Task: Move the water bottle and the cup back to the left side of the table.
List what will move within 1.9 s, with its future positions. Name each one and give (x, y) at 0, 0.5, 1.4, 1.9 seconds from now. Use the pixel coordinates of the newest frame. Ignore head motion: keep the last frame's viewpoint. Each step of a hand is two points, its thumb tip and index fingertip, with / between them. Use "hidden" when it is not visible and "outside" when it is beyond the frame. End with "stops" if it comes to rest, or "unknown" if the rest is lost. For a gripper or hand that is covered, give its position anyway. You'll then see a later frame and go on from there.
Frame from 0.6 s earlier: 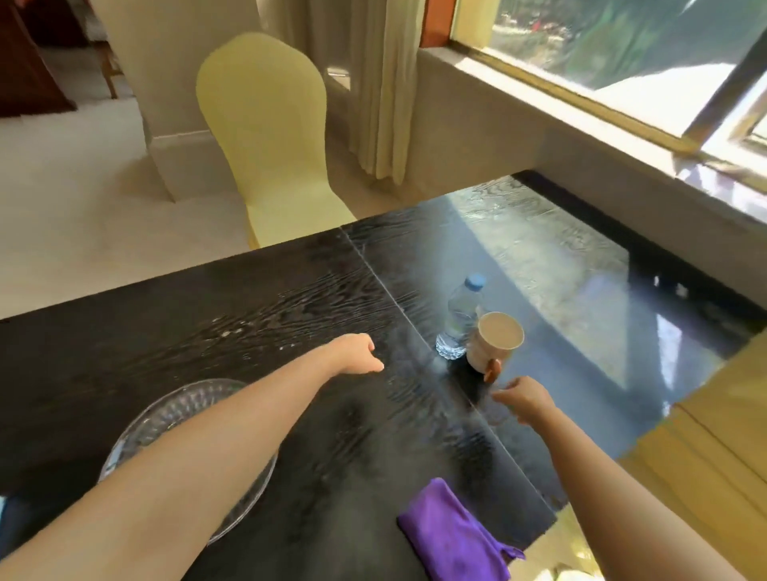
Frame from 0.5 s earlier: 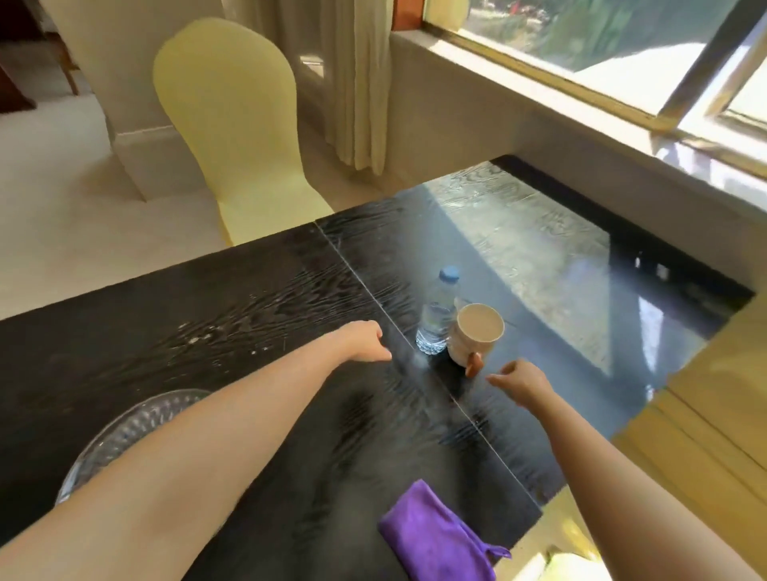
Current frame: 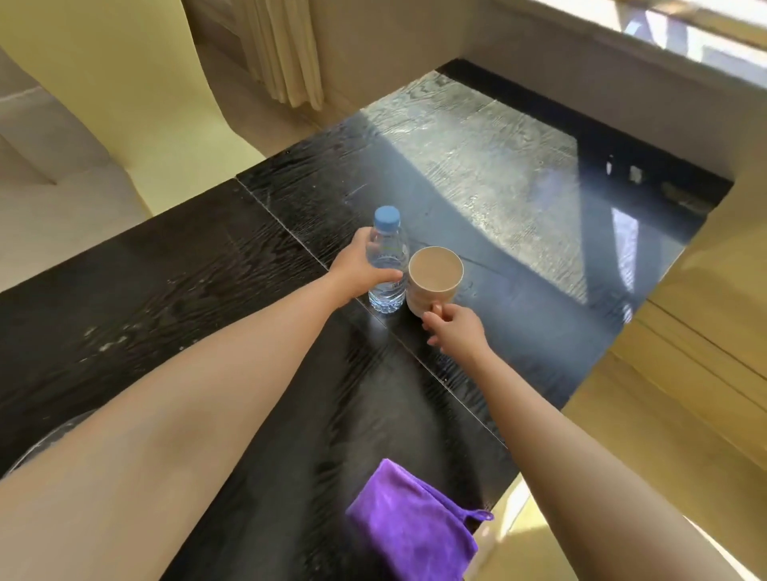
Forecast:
clear water bottle with blue cap: (387, 262) (274, 269) outside outside
beige mug with brown handle: (434, 281) (355, 275) outside outside
left hand: (402, 274)/(378, 233) (299, 278)/(267, 236) outside outside
right hand: (427, 313)/(425, 324) (382, 309)/(378, 322) outside outside

